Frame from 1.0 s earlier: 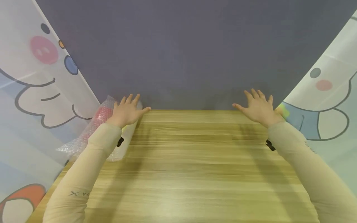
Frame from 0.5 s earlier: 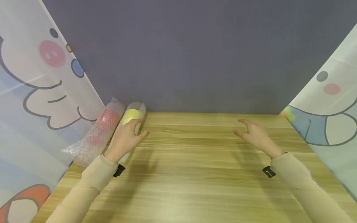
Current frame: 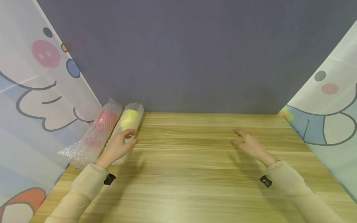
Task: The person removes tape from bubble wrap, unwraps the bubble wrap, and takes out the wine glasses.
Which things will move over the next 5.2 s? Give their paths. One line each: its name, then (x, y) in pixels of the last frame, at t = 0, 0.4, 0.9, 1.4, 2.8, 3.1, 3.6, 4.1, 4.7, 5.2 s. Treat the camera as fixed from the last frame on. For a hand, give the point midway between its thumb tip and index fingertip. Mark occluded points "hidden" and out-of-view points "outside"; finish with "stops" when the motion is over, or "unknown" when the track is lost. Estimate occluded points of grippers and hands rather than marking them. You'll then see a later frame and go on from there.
yellow wine glass: (127, 124) (127, 124) (127, 124) (126, 124) (147, 130) (155, 132) (161, 134) (165, 135) stops
clear bubble wrap sheet: (126, 133) (126, 133) (126, 133) (125, 134) (146, 141) (153, 144) (160, 147) (164, 148) stops
left hand: (133, 136) (121, 127) (117, 125) (118, 127) (141, 133) (148, 136) (155, 138) (160, 139) stops
right hand: (234, 136) (233, 138) (230, 139) (230, 139) (227, 141) (224, 142) (219, 143) (205, 142) (177, 138) (173, 139)

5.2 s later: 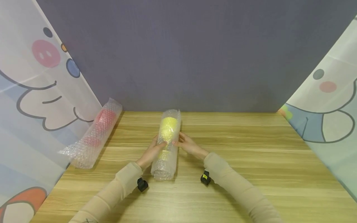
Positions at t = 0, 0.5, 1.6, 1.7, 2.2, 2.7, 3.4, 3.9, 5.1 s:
yellow wine glass: (168, 133) (172, 133) (192, 135) (193, 135) stops
clear bubble wrap sheet: (167, 146) (171, 145) (192, 148) (194, 148) (197, 149) stops
left hand: (163, 138) (167, 138) (189, 142) (190, 142) (192, 143) (193, 133) (200, 132) unknown
right hand: (173, 138) (177, 138) (199, 139) (200, 140) (204, 140) (204, 140) (205, 139) (202, 137) (198, 137)

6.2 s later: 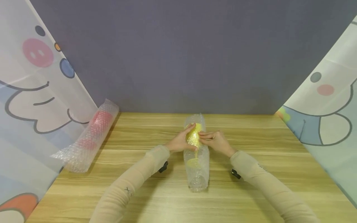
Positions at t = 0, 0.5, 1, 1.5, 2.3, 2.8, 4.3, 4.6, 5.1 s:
right hand: (200, 142) (200, 141) (200, 140) (203, 139) (205, 137) (207, 137) (210, 137) (213, 138) (219, 141)

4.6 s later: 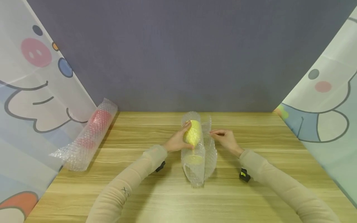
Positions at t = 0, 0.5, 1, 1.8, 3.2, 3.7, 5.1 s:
right hand: (211, 136) (217, 139) (222, 142) (231, 135) (210, 148) (211, 148) (214, 148)

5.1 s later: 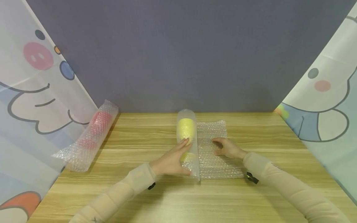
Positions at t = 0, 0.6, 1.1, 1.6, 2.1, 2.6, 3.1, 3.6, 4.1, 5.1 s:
yellow wine glass: (186, 135) (185, 135) (183, 135) (179, 136) stops
clear bubble wrap sheet: (201, 149) (200, 149) (199, 149) (197, 149) (194, 149) (193, 149) (189, 149) (185, 149) stops
left hand: (192, 161) (187, 163) (177, 159) (166, 163) (159, 163) (153, 162) (142, 163) (133, 165) (129, 167) (127, 168)

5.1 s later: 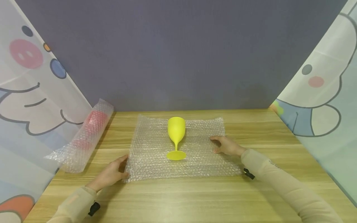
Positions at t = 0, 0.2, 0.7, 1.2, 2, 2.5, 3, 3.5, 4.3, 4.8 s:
left hand: (125, 168) (124, 166) (132, 155) (151, 152) (150, 155) stops

